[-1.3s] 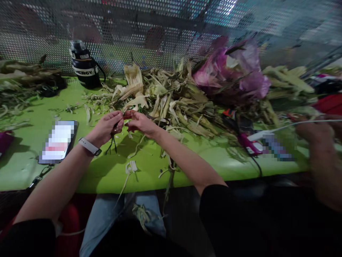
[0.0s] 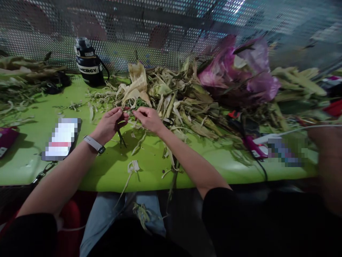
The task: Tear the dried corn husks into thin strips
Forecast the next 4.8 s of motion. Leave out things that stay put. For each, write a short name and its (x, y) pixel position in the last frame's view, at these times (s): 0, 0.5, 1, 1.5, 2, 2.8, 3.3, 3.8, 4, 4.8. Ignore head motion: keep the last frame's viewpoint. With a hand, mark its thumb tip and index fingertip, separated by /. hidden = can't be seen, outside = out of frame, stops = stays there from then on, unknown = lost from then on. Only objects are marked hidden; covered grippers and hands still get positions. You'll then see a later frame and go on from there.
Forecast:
corn husk strip bundle with dark stems: (120, 127) (123, 129) (125, 129) (125, 130) (125, 129) (124, 128) (135, 133) (131, 131) (131, 130) (136, 129)
left hand: (122, 110)/(126, 109) (129, 115)/(131, 114) (130, 115)/(132, 116) (129, 117)/(130, 122) (129, 117)/(129, 125) (131, 122)/(131, 117) (140, 125)/(138, 124) (136, 121)/(134, 120) (136, 120)/(134, 119) (137, 123)/(135, 122)
right hand: (131, 112)/(138, 121) (131, 115)/(137, 121) (128, 121)/(129, 120) (128, 121)/(130, 121) (131, 114)/(133, 121) (129, 116)/(137, 123) (133, 111)/(140, 117) (138, 120)/(145, 122) (136, 109)/(141, 115) (137, 102)/(143, 111)

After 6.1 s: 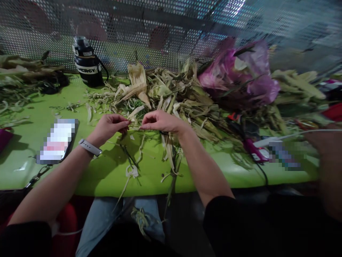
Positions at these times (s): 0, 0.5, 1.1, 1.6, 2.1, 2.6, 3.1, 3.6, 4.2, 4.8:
corn husk strip bundle with dark stems: (127, 132) (118, 116) (86, 92) (128, 140) (131, 147) (132, 147) (134, 148) (132, 145) (130, 146) (130, 147)
left hand: (132, 121)/(128, 123) (113, 103)/(108, 107) (66, 84)/(57, 85) (129, 136)/(125, 136) (133, 144)/(129, 145) (132, 143)/(131, 143) (132, 146)/(131, 148) (130, 145)/(131, 147) stops
right hand: (138, 129)/(143, 128) (125, 127)/(125, 124) (123, 131)/(123, 128) (158, 116)/(163, 120) (139, 147)/(135, 141) (135, 147)/(136, 148) (137, 145)/(138, 148) (134, 141)/(137, 143) (125, 134)/(127, 135) (126, 137)/(126, 136)

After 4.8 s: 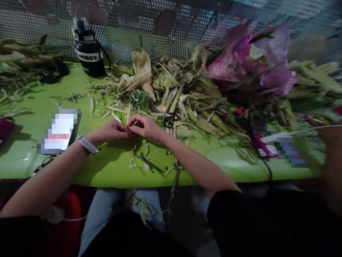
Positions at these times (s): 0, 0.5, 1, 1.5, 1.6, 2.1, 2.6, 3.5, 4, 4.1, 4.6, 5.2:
left hand: (131, 137)/(132, 140) (131, 138)/(132, 138) (130, 139)/(131, 138) (131, 139)/(132, 137) (131, 139)/(131, 137) (132, 137)/(132, 135) (132, 137)/(131, 134) (131, 137)/(130, 132) (132, 136)/(130, 132) (132, 135)/(131, 132) (132, 134)/(132, 132) (133, 137)/(130, 135)
right hand: (129, 129)/(130, 128) (130, 128)/(131, 130) (131, 128)/(132, 130) (131, 128)/(132, 130) (131, 128)/(132, 130) (142, 134)/(140, 136) (136, 136)/(134, 135) (138, 135)/(135, 136) (138, 134)/(136, 136) (138, 137)/(136, 138) (139, 140)/(137, 141) (139, 141)/(137, 142)

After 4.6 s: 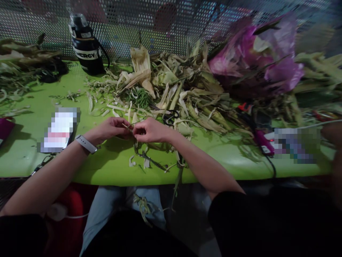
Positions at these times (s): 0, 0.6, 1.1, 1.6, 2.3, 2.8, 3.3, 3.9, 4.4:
left hand: (131, 132)/(131, 130) (132, 135)/(129, 133) (131, 136)/(133, 133) (130, 131)/(133, 133) (128, 131)/(134, 132) (129, 130)/(133, 132) (130, 130)/(133, 130) (128, 132)/(127, 134) (127, 124)/(129, 125)
right hand: (138, 138)/(136, 140) (138, 139)/(136, 140) (134, 126)/(132, 125) (137, 125)/(133, 123) (137, 125)/(133, 124) (138, 127)/(133, 126) (136, 125)/(133, 124) (144, 126)/(143, 127) (137, 124)/(141, 123)

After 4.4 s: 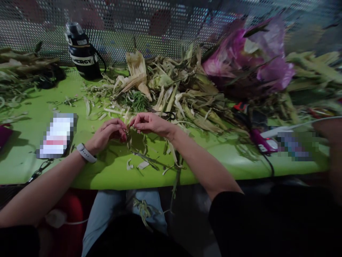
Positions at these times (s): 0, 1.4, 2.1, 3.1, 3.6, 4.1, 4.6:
left hand: (123, 127)/(125, 129) (128, 133)/(120, 139) (125, 140)/(121, 143) (128, 131)/(128, 137) (129, 133)/(128, 126) (128, 132)/(125, 127) (128, 131)/(123, 127)
right hand: (134, 127)/(137, 127) (134, 126)/(140, 127) (131, 133)/(136, 135) (127, 122)/(135, 125) (128, 121)/(133, 125) (129, 123)/(132, 126) (125, 124)/(132, 127)

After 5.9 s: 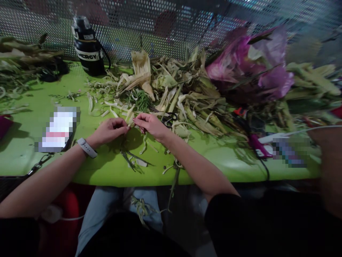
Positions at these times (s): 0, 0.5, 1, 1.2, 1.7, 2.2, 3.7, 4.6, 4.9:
corn husk strip bundle with dark stems: (127, 133) (127, 135) (126, 137) (127, 137) (124, 136) (125, 135) (135, 131) (131, 134) (134, 128)
left hand: (131, 129)/(126, 133) (133, 132)/(129, 138) (132, 130)/(128, 134) (130, 129)/(129, 131) (126, 124)/(130, 125) (128, 128)/(129, 126) (131, 129)/(128, 129) (131, 134)/(130, 130) (115, 107)/(115, 111)
right hand: (129, 120)/(136, 124) (129, 122)/(135, 126) (130, 135)/(133, 134) (130, 136)/(132, 135) (129, 132)/(129, 135) (128, 132)/(130, 136) (142, 106)/(146, 114) (133, 121)/(141, 124) (141, 110)/(147, 116)

